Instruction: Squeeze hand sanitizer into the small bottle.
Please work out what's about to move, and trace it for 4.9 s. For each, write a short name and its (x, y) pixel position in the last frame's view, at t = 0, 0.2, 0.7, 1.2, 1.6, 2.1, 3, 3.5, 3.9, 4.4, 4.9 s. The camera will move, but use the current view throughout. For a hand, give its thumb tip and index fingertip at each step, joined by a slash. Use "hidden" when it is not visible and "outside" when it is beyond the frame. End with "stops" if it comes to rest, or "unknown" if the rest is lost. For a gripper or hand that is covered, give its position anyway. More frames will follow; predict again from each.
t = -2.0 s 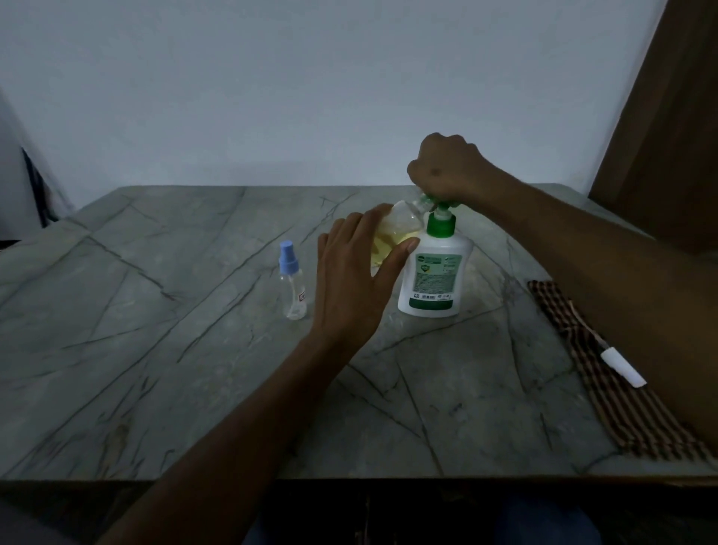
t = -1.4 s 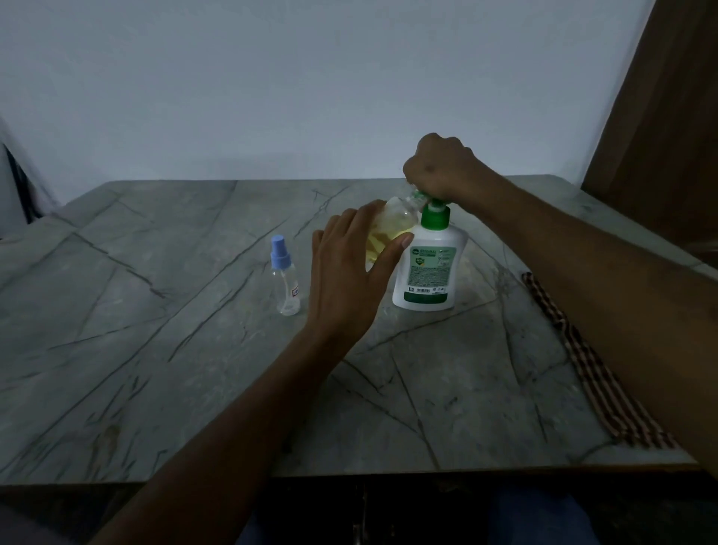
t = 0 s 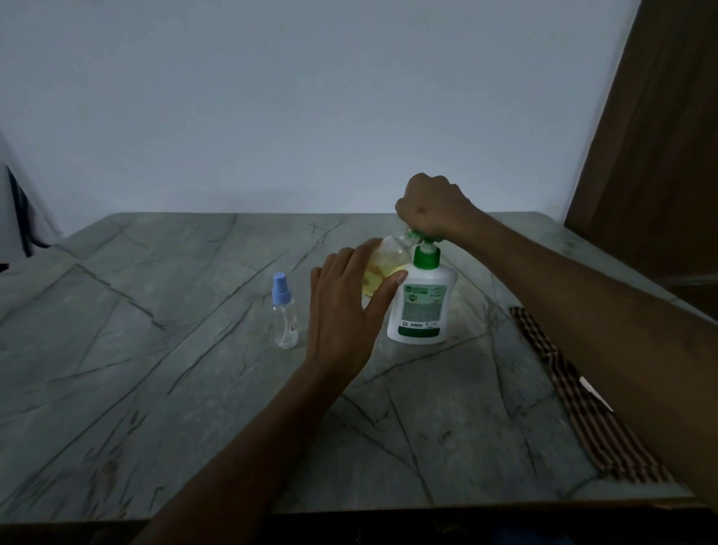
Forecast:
right hand: (407, 207)/(418, 213) (407, 212)/(417, 220) (408, 210)/(418, 218) (404, 205)/(416, 212) (406, 208)/(417, 213) (400, 216)/(407, 219) (402, 218)/(409, 225) (406, 211)/(416, 217) stops

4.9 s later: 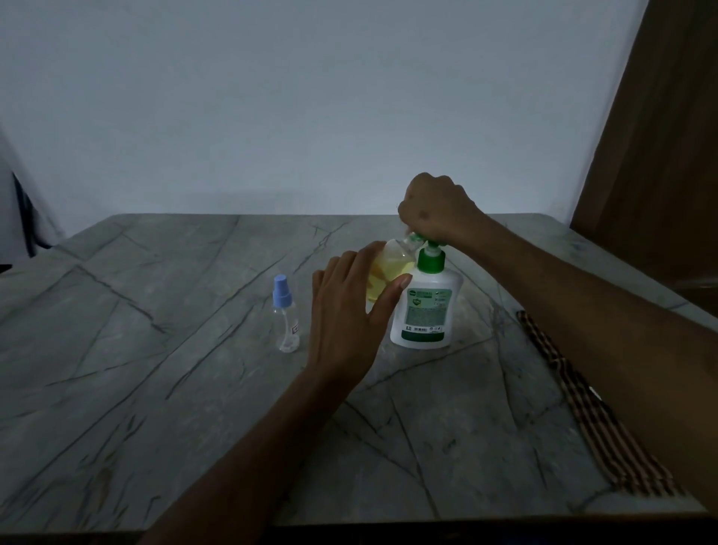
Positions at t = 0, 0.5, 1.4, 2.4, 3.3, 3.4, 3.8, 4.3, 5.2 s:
left hand: (401, 273)/(379, 246) (401, 274)/(378, 249) (396, 276)/(372, 264) (394, 273)/(371, 251) (404, 273)/(382, 241) stops
right hand: (410, 209)/(418, 214) (409, 211)/(413, 215) (410, 206)/(415, 214) (454, 180)/(445, 193) (415, 199)/(416, 205) (415, 201)/(414, 210) (419, 205)/(419, 216) (413, 212)/(414, 218) (412, 205)/(413, 212)

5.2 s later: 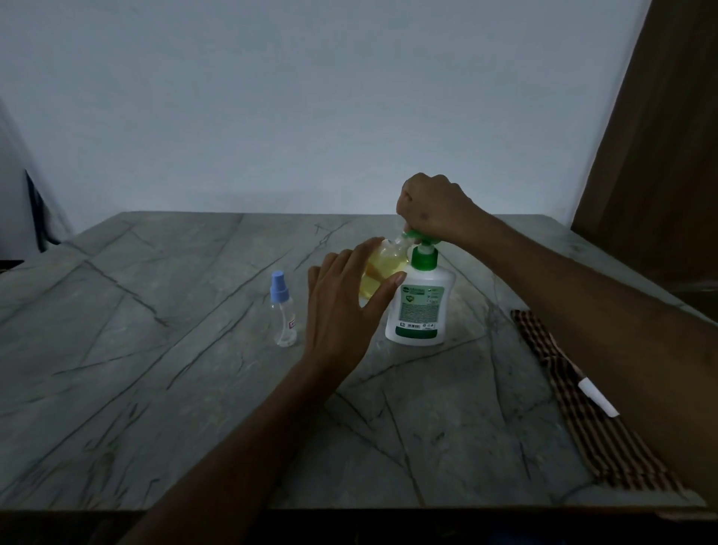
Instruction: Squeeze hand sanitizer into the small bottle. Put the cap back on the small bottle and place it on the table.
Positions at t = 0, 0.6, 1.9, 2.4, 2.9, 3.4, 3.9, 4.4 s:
small clear bottle with yellow liquid: (383, 267) (375, 270) (372, 339) (378, 391) stops
white spray cap with tube: (597, 396) (597, 396) (618, 401) (606, 398) (539, 405) (439, 369) (370, 341) (372, 352)
left hand: (397, 271)/(376, 244) (392, 269)/(371, 258) (390, 342)/(367, 320) (392, 398)/(374, 367) (394, 401)/(375, 372) (392, 401)/(373, 373) (395, 397)/(374, 374) (393, 395)/(374, 370)
right hand: (408, 205)/(410, 212) (423, 175)/(424, 187) (592, 410)/(611, 400) (592, 384)/(604, 395) (520, 393)/(505, 349) (441, 357)/(434, 340) (386, 338)/(365, 332) (384, 344)/(367, 341)

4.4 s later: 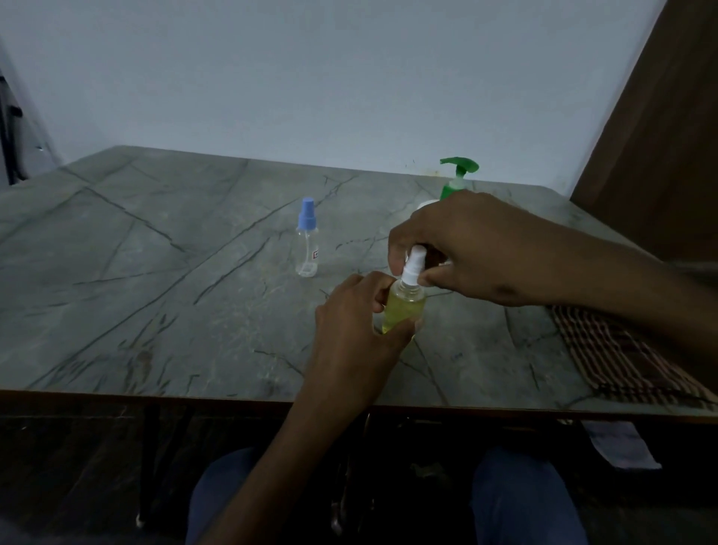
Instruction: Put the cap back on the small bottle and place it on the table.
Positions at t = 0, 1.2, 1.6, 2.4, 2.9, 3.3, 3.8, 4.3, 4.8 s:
small clear bottle with yellow liquid: (404, 310) (403, 312) (404, 313) (405, 314) (403, 317) (424, 316) (411, 294) (381, 231) (371, 230)
white spray cap with tube: (414, 265) (415, 265) (415, 265) (414, 265) (417, 270) (438, 274) (421, 251) (387, 196) (374, 196)
left hand: (423, 314)/(405, 291) (426, 320)/(404, 295) (424, 320)/(398, 291) (423, 321)/(400, 294) (420, 322)/(406, 297) (437, 320)/(433, 293) (423, 307)/(409, 276) (389, 239)/(373, 223) (376, 239)/(362, 222)
right hand: (418, 266)/(400, 264) (407, 275)/(407, 276) (381, 264)/(419, 254) (388, 265)/(404, 247) (394, 295)/(417, 275) (426, 316)/(434, 293) (445, 309)/(448, 288) (455, 319)/(450, 302) (454, 321)/(449, 305)

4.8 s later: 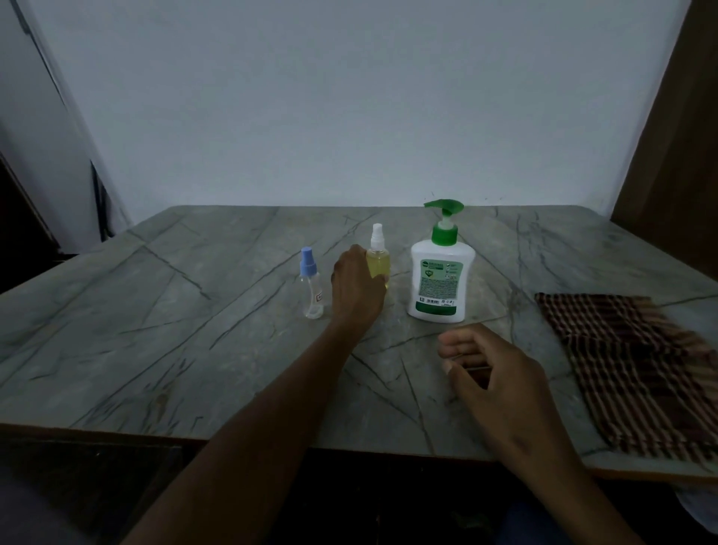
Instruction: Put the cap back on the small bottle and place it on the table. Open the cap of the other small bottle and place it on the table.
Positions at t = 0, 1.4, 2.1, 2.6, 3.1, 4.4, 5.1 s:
small empty clear bottle: (312, 297) (360, 356) (360, 366) (364, 369) (363, 369) (368, 367) (373, 358)
blue spray cap with tube: (307, 262) (372, 319) (396, 332) (400, 338) (391, 329) (412, 330) (705, 300)
left hand: (382, 278)/(367, 262) (378, 363)/(362, 331) (372, 377)/(358, 349) (379, 379)/(374, 345) (377, 378)/(372, 343) (379, 379)/(374, 347) (378, 382)/(373, 349)
right hand: (448, 363)/(440, 346) (420, 341)/(415, 332) (349, 335)/(385, 342) (393, 361)/(374, 353) (362, 343)/(384, 338) (396, 349)/(383, 351) (678, 318)/(693, 295)

